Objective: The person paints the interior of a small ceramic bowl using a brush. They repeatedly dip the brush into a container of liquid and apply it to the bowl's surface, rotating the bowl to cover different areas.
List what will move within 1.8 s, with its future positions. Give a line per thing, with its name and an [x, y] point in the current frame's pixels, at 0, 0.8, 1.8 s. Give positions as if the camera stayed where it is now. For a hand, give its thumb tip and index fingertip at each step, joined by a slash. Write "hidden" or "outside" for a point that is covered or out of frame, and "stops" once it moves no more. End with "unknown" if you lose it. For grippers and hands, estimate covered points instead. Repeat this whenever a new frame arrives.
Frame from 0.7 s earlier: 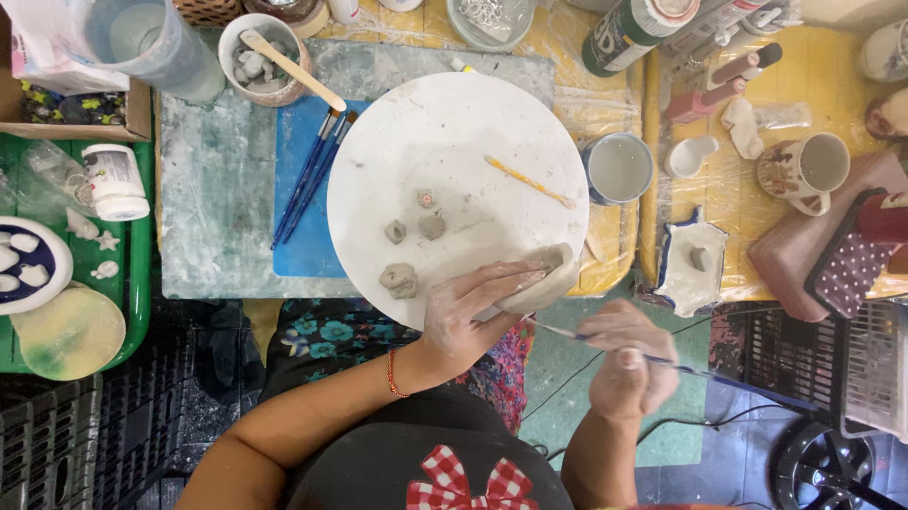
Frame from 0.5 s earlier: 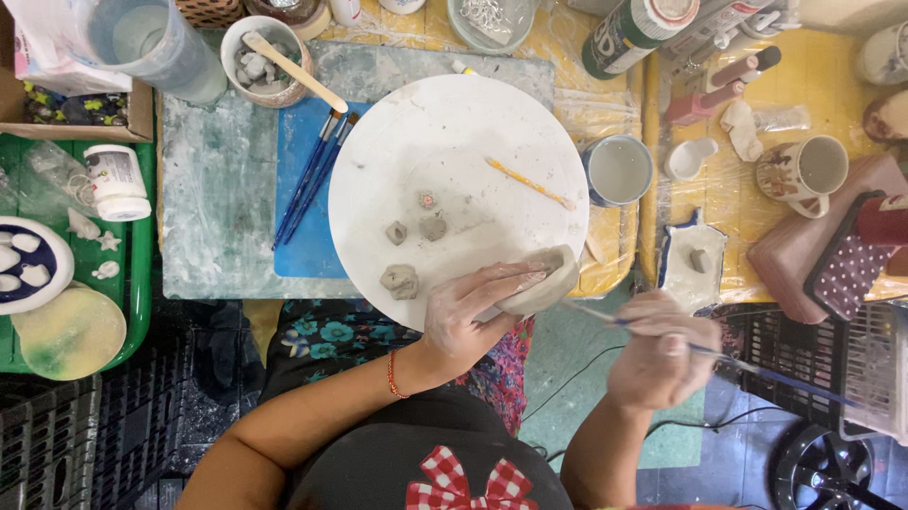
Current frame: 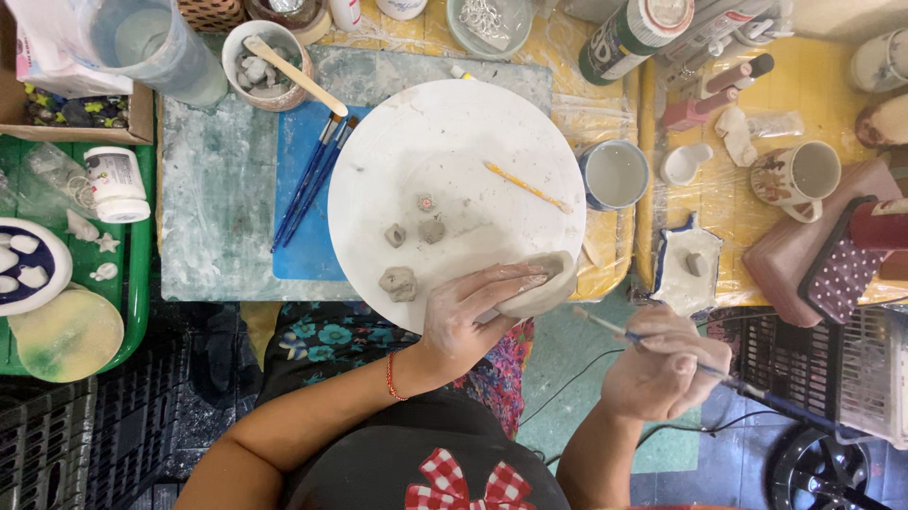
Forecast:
blue-handled paintbrush: [705, 368] [657, 367] [698, 233]
left hand: [524, 313]/[533, 276] [512, 330]/[537, 288] [517, 302]/[535, 259]
right hand: [691, 357]/[676, 346] [647, 363]/[641, 335] [705, 233]/[683, 214]

